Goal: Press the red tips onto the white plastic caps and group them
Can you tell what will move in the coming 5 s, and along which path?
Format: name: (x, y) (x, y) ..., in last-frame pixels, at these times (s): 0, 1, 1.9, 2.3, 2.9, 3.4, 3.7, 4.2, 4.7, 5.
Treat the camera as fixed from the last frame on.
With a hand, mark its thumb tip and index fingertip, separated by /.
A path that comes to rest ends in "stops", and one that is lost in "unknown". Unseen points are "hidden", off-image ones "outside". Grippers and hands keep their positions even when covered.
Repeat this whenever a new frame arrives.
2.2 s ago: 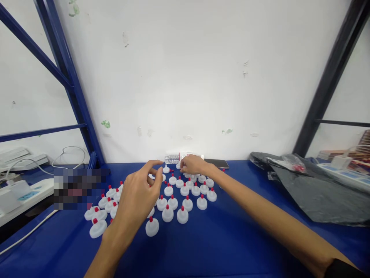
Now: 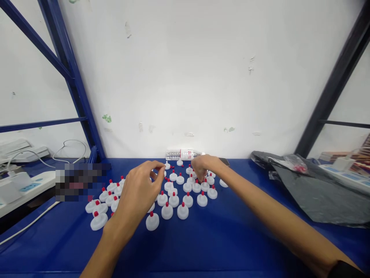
white plastic cap: hidden hidden hidden (158, 170) (158, 170) (159, 173) (156, 170) (156, 166) (158, 160) (179, 178)
left hand: (164, 168)/(166, 170) (164, 168)/(167, 171) (165, 168)/(167, 170) (166, 171)/(160, 165) (164, 173)/(160, 161) (162, 175)/(158, 164) (160, 171)/(154, 159) (162, 167)/(154, 152) (169, 166)/(154, 147) (155, 154)/(156, 154)
right hand: (192, 187)/(195, 178) (188, 182)/(185, 180) (174, 184)/(173, 185) (166, 158)/(167, 166) (176, 182)/(174, 184) (164, 158)/(160, 156) (158, 163)/(156, 161) (157, 160)/(155, 157) (158, 154)/(156, 151) (173, 172)/(170, 169)

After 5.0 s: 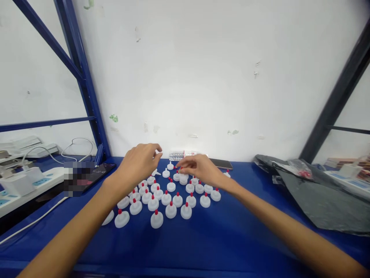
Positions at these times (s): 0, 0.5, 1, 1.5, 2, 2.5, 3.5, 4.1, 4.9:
white plastic cap: (183, 178) (184, 190) (181, 191) stops
white plastic cap: hidden hidden (168, 167) (185, 167) (187, 168) (187, 168) (186, 173) (163, 171) (162, 181)
left hand: (162, 155)/(161, 154) (170, 173)/(167, 170) (168, 163)/(165, 166) (174, 168)/(177, 169) (167, 179)/(170, 181) (172, 170)/(171, 171) (185, 169)/(185, 171) (163, 168)/(164, 172) (157, 177)/(156, 173)
right hand: (178, 172)/(176, 169) (180, 188)/(178, 189) (177, 186)/(177, 182) (184, 172)/(183, 164) (185, 174)/(184, 164) (187, 175)/(185, 166) (187, 178)/(182, 170) (187, 172)/(185, 154) (188, 164)/(188, 164)

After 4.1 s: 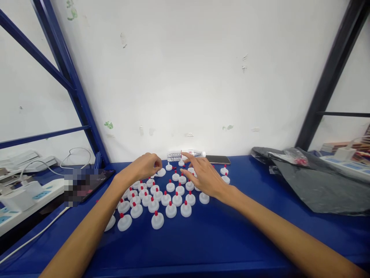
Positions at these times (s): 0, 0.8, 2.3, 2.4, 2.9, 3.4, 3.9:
white plastic cap: (161, 172) (161, 182) stops
white plastic cap: hidden (153, 176) (161, 152) (162, 153) (163, 159) (167, 177) (167, 177)
left hand: (161, 169)/(162, 173) (155, 179)/(155, 174) (163, 154)/(162, 150) (163, 155)/(162, 150) (168, 161)/(166, 158) (160, 154)/(161, 155) (160, 155)/(162, 156)
right hand: (183, 171)/(180, 154) (186, 163)/(186, 163) (167, 148)/(166, 149) (166, 149)/(166, 151) (163, 156)/(165, 161) (162, 173)/(165, 176) (183, 161)/(181, 162)

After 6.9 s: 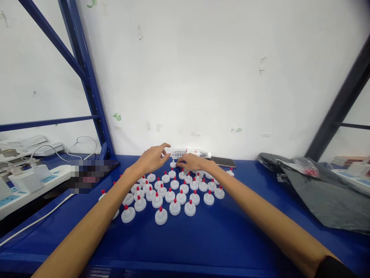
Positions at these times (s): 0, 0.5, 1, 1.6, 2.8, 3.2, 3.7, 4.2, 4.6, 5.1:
white plastic cap: (173, 164) (173, 164) (172, 162) (163, 155) (164, 156) (168, 156) (169, 156) (179, 169) stops
small red tip: hidden hidden hidden hidden (178, 163) (173, 152) (171, 152) (179, 166) stops
left hand: (171, 154)/(171, 147) (170, 154)/(170, 149) (170, 156)/(169, 150) (169, 157)/(165, 154) (168, 159)/(167, 152) (172, 162)/(171, 141) (177, 162)/(173, 140) (170, 153)/(169, 144) (156, 142)/(156, 144) (124, 146)/(125, 153)
right hand: (178, 165)/(176, 167) (181, 159)/(173, 161) (185, 162)/(168, 161) (183, 164)/(176, 168) (178, 165)/(177, 166) (173, 155)/(173, 151) (171, 155)/(170, 153) (180, 169)/(178, 168) (185, 144)/(185, 149) (231, 128)/(226, 132)

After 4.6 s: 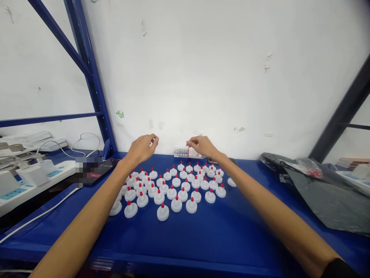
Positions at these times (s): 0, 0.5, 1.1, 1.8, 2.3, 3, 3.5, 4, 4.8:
white cap with red tip: (163, 212) (163, 212) (163, 212) (163, 212) (163, 212) (169, 213) (173, 213) stops
white cap with red tip: (176, 205) (176, 205) (176, 205) (176, 205) (176, 205) (182, 209) (185, 212) stops
white cap with red tip: (191, 206) (191, 206) (191, 206) (191, 206) (191, 206) (195, 210) (197, 213) stops
white cap with red tip: (131, 210) (131, 210) (131, 210) (138, 211) (147, 214) (155, 216) (160, 218) stops
white cap with red tip: (116, 208) (116, 208) (114, 210) (125, 209) (136, 207) (150, 204) (159, 203) stops
white cap with red tip: (142, 200) (142, 200) (142, 200) (147, 200) (151, 200) hidden hidden hidden hidden
left hand: (158, 140)/(158, 142) (127, 143)/(127, 150) (134, 156)/(130, 154) (137, 156)/(132, 154) (146, 155)/(142, 152) unknown
right hand: (187, 142)/(187, 148) (233, 127)/(228, 131) (260, 147)/(254, 152) (249, 149)/(247, 155) (249, 149)/(247, 155) (246, 150)/(245, 155) (246, 150)/(245, 155) (247, 146)/(246, 146) (254, 145)/(259, 140)

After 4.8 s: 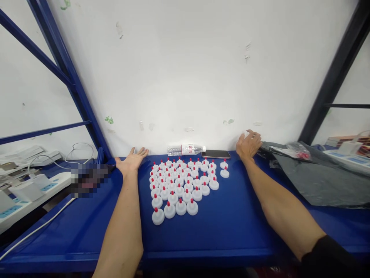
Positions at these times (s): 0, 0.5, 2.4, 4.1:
left hand: (115, 156)/(135, 147) (113, 155)/(135, 144) (119, 143)/(123, 143) (117, 143)/(127, 152)
right hand: (243, 135)/(248, 131) (245, 135)/(249, 130) (246, 129)/(244, 138) (246, 134)/(251, 141)

